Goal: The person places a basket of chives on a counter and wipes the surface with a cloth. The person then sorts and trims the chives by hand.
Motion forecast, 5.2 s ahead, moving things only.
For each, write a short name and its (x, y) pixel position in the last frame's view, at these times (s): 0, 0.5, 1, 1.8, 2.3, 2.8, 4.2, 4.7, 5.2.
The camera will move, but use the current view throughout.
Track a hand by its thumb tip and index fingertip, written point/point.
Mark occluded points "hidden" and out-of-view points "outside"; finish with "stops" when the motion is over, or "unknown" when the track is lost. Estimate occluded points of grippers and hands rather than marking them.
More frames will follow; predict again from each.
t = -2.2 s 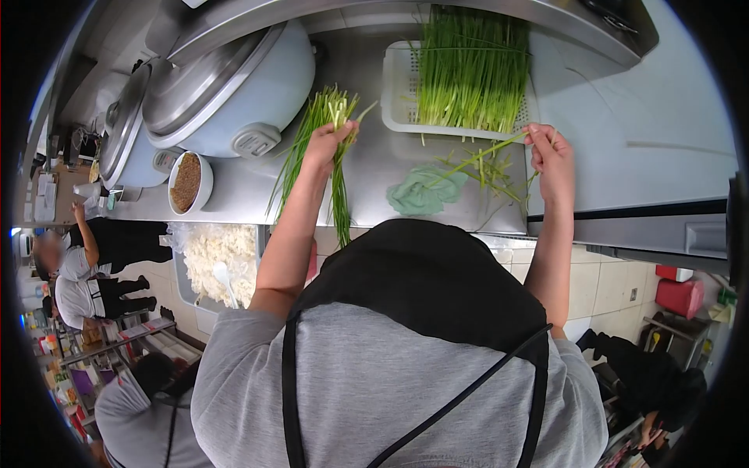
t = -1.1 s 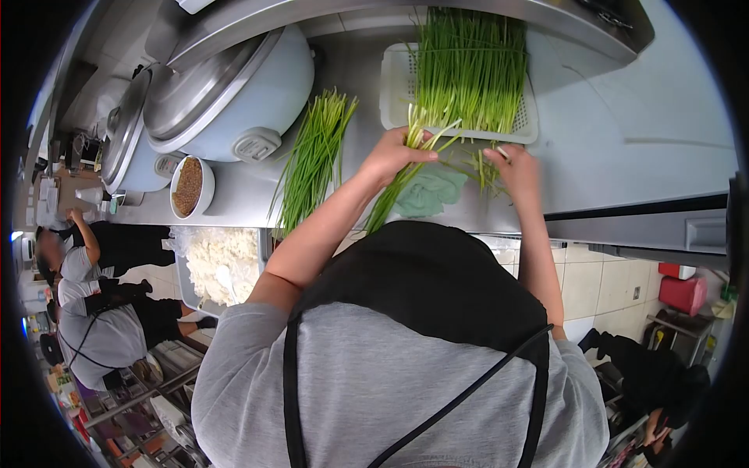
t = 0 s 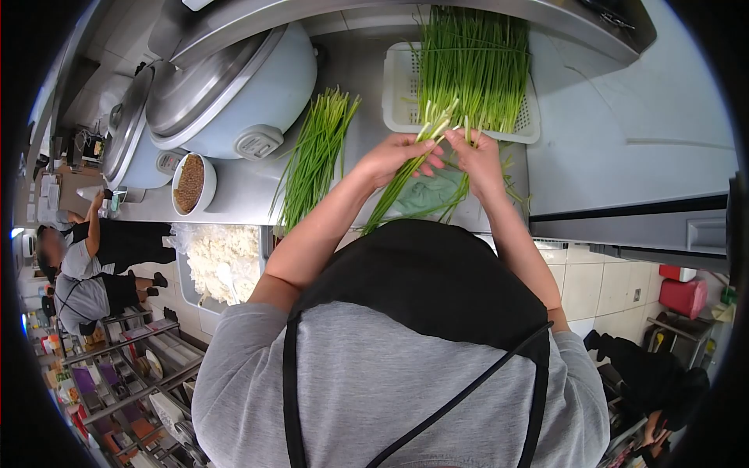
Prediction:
handful of green chives: (405, 171) (402, 169) (397, 169) (403, 178) (398, 174) (393, 179) (402, 158) (384, 152) (390, 160)
small bunch of thin chive stalks: (467, 170) (472, 168) (480, 170) (491, 174) (506, 167) (498, 173) (474, 180) (510, 181) (508, 181)
left hand: (432, 142)/(438, 153) (425, 151)/(430, 150) (421, 148)/(423, 150) (434, 164)/(435, 160) (426, 158)/(424, 158) (421, 163)/(425, 165) (442, 132)/(438, 132) (422, 132)/(425, 137) (431, 143)/(429, 147)
right hand: (450, 134)/(449, 139) (457, 134)/(452, 133) (463, 135)/(463, 136) (479, 138)/(477, 142) (485, 155)/(492, 151) (503, 126)/(488, 133) (445, 155)/(445, 154) (488, 160)/(491, 165) (490, 180)/(503, 173)

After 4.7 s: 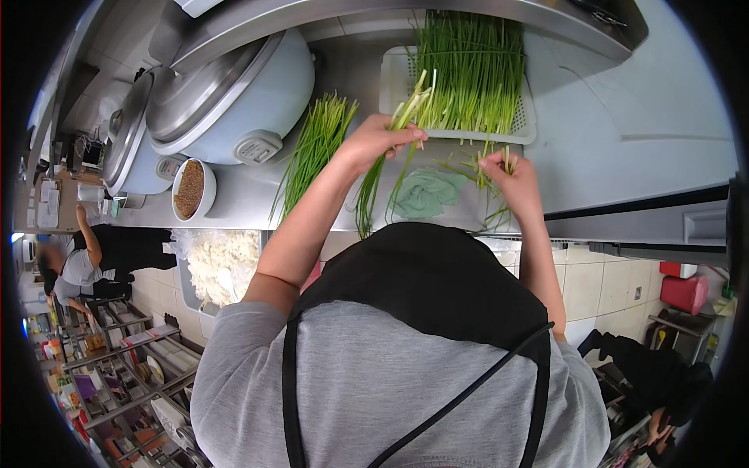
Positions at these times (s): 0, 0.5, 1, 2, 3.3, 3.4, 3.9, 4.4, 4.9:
handful of green chives: (382, 154) (387, 162) (400, 170) (403, 173) (400, 172) (399, 172) (408, 176) (398, 169) (415, 171)
small bunch of thin chive stalks: (507, 181) (505, 181) (483, 166) (478, 171) (483, 171) (486, 171) (468, 174) (497, 169) (472, 173)
left hand: (418, 134)/(421, 139) (428, 145)/(425, 149) (442, 156)/(444, 155) (439, 155)/(441, 150) (423, 154)/(429, 143) (421, 156)/(427, 143) (433, 166)/(442, 146) (415, 160)/(423, 144) (435, 154)/(447, 152)
right hand: (484, 160)/(488, 166) (487, 180)/(500, 174) (498, 123)/(484, 123) (457, 137)/(460, 136) (468, 136)/(465, 140) (473, 131)/(470, 137) (443, 140)/(443, 141) (469, 143)/(473, 140) (446, 138)/(444, 136)

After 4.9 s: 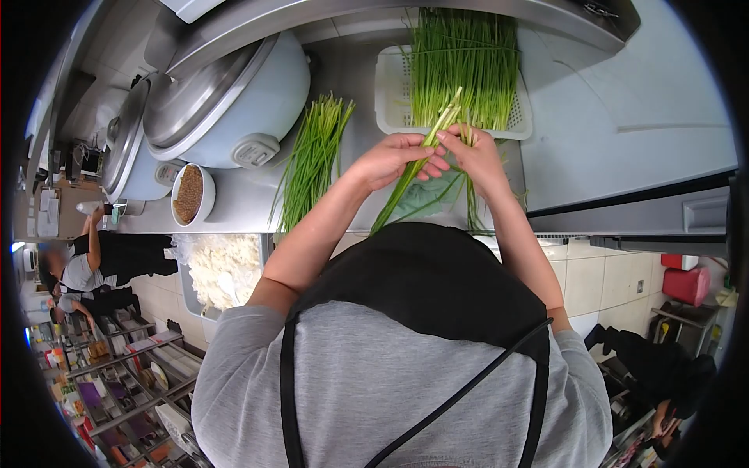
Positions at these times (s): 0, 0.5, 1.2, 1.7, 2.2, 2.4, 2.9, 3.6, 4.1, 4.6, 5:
handful of green chives: (412, 170) (405, 164) (393, 162) (401, 168) (395, 170) (391, 171) (383, 169) (388, 175) (375, 168) (378, 167) (394, 171)
small bunch of thin chive stalks: (469, 170) (465, 170) (470, 170) (471, 171) (470, 173) (470, 173) (491, 175) (479, 175) (499, 171) (496, 165) (469, 174)
left hand: (432, 151)/(444, 149) (425, 144)/(430, 144) (416, 137)/(420, 142) (421, 148)/(427, 146) (420, 147)/(422, 152) (420, 149)/(420, 149) (412, 151)/(412, 152) (420, 159)/(419, 162) (401, 151)/(401, 154) (404, 147)/(405, 149) (419, 147)/(421, 149)
right hand: (442, 135)/(440, 133) (438, 135)/(436, 137) (443, 140)/(444, 145) (456, 128)/(453, 129) (446, 134)/(449, 139) (447, 135)/(451, 140) (481, 132)/(480, 134) (460, 148)/(457, 145) (474, 147)/(476, 146) (476, 151)/(477, 144) (448, 136)/(439, 134)

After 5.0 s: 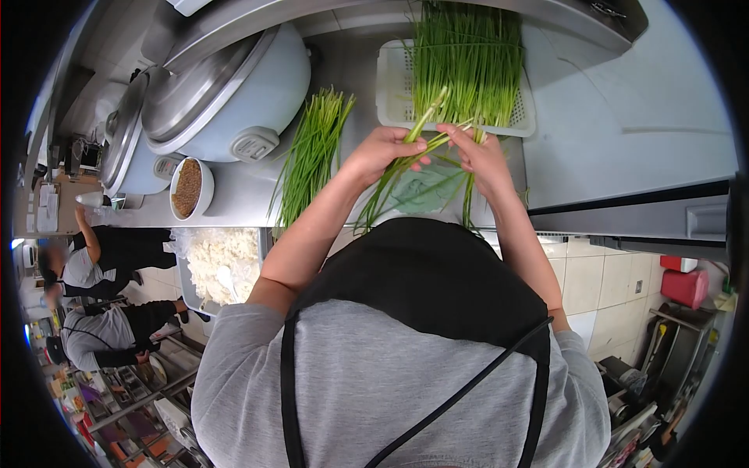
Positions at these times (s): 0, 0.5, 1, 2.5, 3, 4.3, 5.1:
handful of green chives: (396, 166) (328, 151) (349, 149) (400, 147) (403, 156) (395, 152) (392, 151)
small bunch of thin chive stalks: (472, 171) (488, 163) (481, 163) (461, 144) (459, 151) (485, 159) (485, 157)
left hand: (421, 142)/(424, 144) (336, 117)/(344, 124) (376, 129)/(376, 128) (422, 126)/(432, 129) (424, 130)/(432, 138) (415, 146)/(419, 152) (412, 148)/(416, 153)
right hand: (451, 132)/(442, 129) (478, 116)/(465, 119) (464, 118)/(453, 123) (466, 104)/(456, 107) (448, 114)/(449, 113) (468, 126)/(469, 126) (463, 128)/(465, 129)

